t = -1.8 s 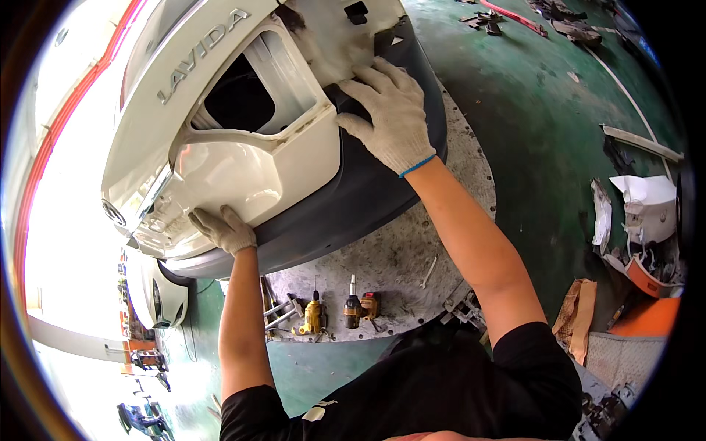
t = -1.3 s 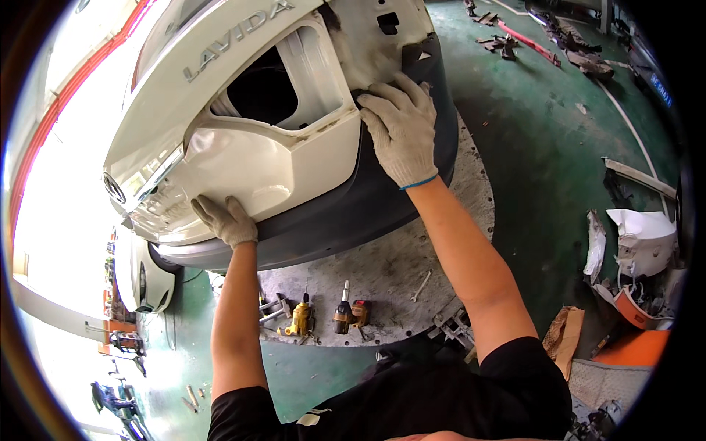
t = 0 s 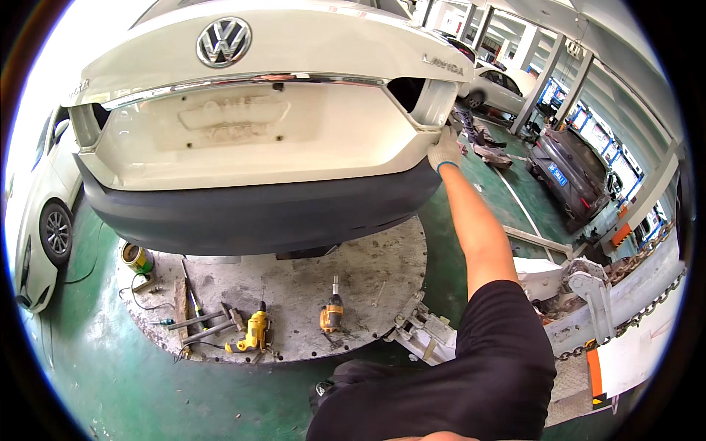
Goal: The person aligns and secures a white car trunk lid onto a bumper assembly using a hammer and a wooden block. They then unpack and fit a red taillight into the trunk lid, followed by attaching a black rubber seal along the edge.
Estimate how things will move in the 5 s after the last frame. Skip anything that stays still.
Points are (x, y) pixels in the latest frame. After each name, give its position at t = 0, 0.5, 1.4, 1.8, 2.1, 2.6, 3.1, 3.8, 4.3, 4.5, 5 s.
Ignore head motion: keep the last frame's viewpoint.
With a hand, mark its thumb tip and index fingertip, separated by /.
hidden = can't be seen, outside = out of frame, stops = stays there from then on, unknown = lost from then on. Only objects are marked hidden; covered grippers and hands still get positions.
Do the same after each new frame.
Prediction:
white car trunk lid: (248, 105) (248, 105) (248, 105) (248, 105) (260, 92) (249, 102) (255, 101) (249, 107) (244, 116) stops
left hand: (269, 438)/outside (265, 412)/(256, 408) (185, 400)/(189, 407) (145, 395)/(148, 402) (126, 348)/(130, 352) (92, 258)/(94, 255) (86, 129)/(91, 123) (93, 156)/(94, 142) (95, 164)/(88, 143) stops
right hand: (436, 143)/(444, 127) (420, 151)/(435, 126) (316, 164)/(326, 145) (113, 159)/(112, 144) (101, 155)/(113, 143) (93, 156)/(108, 151) (98, 151)/(104, 151) (109, 88)/(90, 58) (107, 86)/(85, 62) (108, 85)/(88, 58) (100, 87)/(85, 60)

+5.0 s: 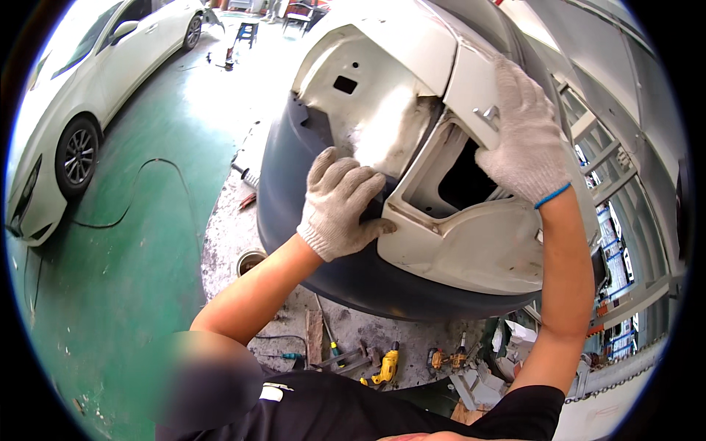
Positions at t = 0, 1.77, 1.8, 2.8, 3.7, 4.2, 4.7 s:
white car trunk lid: (491, 209) (490, 207) (490, 208) (495, 204) (493, 237) (450, 222) (408, 168)
left hand: (393, 230)/(381, 179) (451, 122)/(447, 40) (449, 121)/(445, 40) (444, 119)/(447, 35) (400, 183)/(398, 119) (396, 205)/(399, 164) (407, 191)/(399, 158)
right hand: (494, 140)/(502, 57) (475, 129)/(489, 57) (475, 129)/(489, 57) (475, 137)/(488, 56) (486, 139)/(504, 69) (340, 359)/(349, 350) (313, 423)/(309, 428)

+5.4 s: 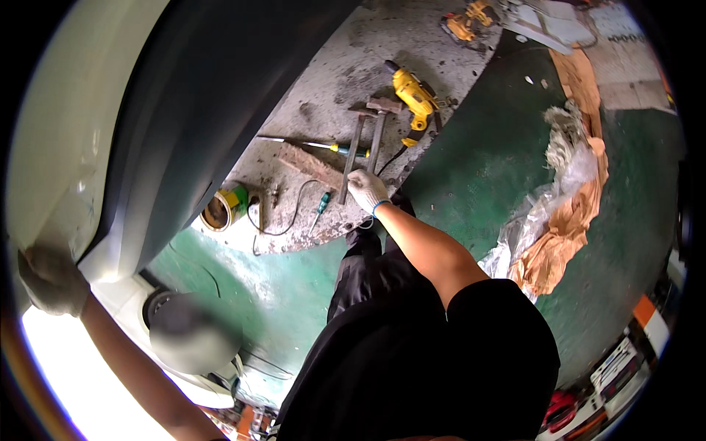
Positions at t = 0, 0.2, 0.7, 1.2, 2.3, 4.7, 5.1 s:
white car trunk lid: (66, 121) (70, 103) (49, 113) (58, 80) hidden hidden hidden
small thin metal tool: (437, 120) (437, 120) (432, 99) (442, 98) hidden hidden hidden
left hand: (33, 248)/(21, 248) (31, 251)/(21, 250) (31, 273)/(22, 271) (28, 276)/(23, 266) (47, 222)/(36, 226) (291, 307)/(284, 301) (274, 313)/(282, 313)
right hand: (349, 181)/(351, 176) (415, 133)/(418, 134) (427, 95)/(430, 93) (443, 89)/(448, 96) (431, 177)/(433, 182) (410, 230)/(406, 234) (412, 254)/(412, 258)

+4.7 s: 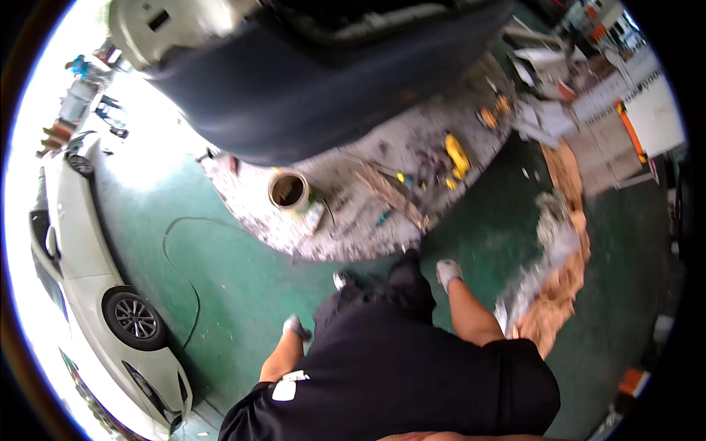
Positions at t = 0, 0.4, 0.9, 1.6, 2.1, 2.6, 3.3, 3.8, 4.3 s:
large metal-handled hammer: (426, 185) (426, 185) (426, 185) (426, 185) (433, 175) (441, 173) (432, 303) (443, 269) (395, 293)
long wooden block: (390, 195) (390, 195) (390, 195) (390, 195) (390, 195) (387, 190) (367, 197) (223, 74) (245, 61)
small thin metal tool: hidden hidden (417, 230) (422, 234) (424, 226) (427, 215) hidden hidden hidden
left hand: (306, 328)/(298, 323) (284, 333)/(291, 337) (315, 304)/(319, 305) (284, 293)/(287, 293) (300, 304)/(299, 305) (372, 184)/(350, 188) (371, 196)/(337, 178) (235, 23)/(198, 19) (223, 13)/outside
right hand: (440, 263)/(436, 266) (438, 287)/(437, 292) (418, 239)/(415, 239) (408, 249)/(412, 246) (419, 193)/(424, 186) (436, 195)/(443, 178) (420, 301)/(422, 306) (431, 276)/(433, 280) (399, 288)/(399, 293)

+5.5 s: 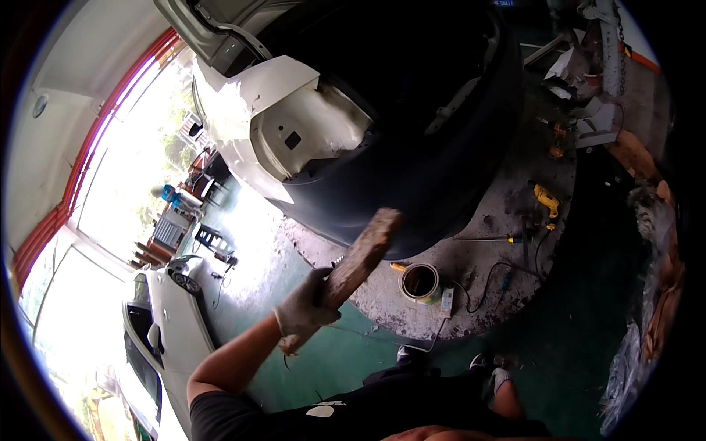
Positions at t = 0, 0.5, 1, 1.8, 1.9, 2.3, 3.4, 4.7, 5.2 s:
large metal-handled hammer: (499, 369) (471, 379) (464, 372) (492, 307) (486, 287) (342, 171) (308, 179) (474, 350) (327, 207)
long wooden block: (344, 278) (318, 222) (284, 128) (292, 127) (291, 126) (282, 121) (292, 124) (278, 121) (284, 160)
left hand: (334, 318)/(331, 272) (286, 256)/(299, 225) (248, 148)/(264, 144) (256, 144)/(274, 134) (251, 142)/(271, 133) (241, 139)/(259, 134) (256, 144)/(270, 131) (238, 141)/(256, 129) (252, 177)/(269, 165)
right hand: (484, 361)/(485, 362) (467, 375)/(466, 377) (475, 360)/(472, 365) (497, 288)/(493, 294) (499, 270)/(492, 274) (336, 145)/(332, 165) (293, 148)/(293, 166) (484, 354)/(468, 353) (308, 186)/(306, 203)

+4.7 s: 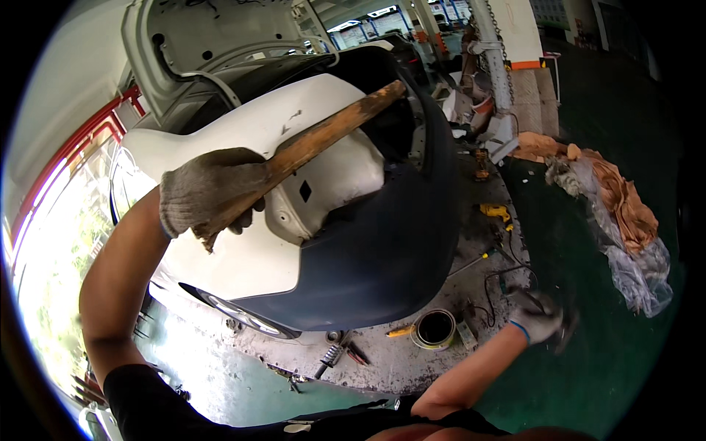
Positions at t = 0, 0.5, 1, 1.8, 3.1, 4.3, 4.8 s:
large metal-handled hammer: (546, 314) (368, 254) (449, 264) (392, 239) (484, 384) (482, 278) (483, 292)
long wooden block: (298, 158) (307, 208) (301, 159) (295, 160) (471, 363) (476, 294) (482, 300)
left hand: (266, 170)/(267, 171) (278, 231)/(284, 223) (266, 174)/(273, 175) (262, 167)/(271, 183) (461, 378)/(454, 377) (361, 210)/(344, 217) (364, 206)/(341, 216)
right hand: (559, 304)/(549, 313) (378, 214)/(377, 237) (465, 233)/(462, 245) (411, 235)/(404, 244) (481, 368)/(473, 378) (478, 296)/(482, 296) (482, 303)/(487, 301)

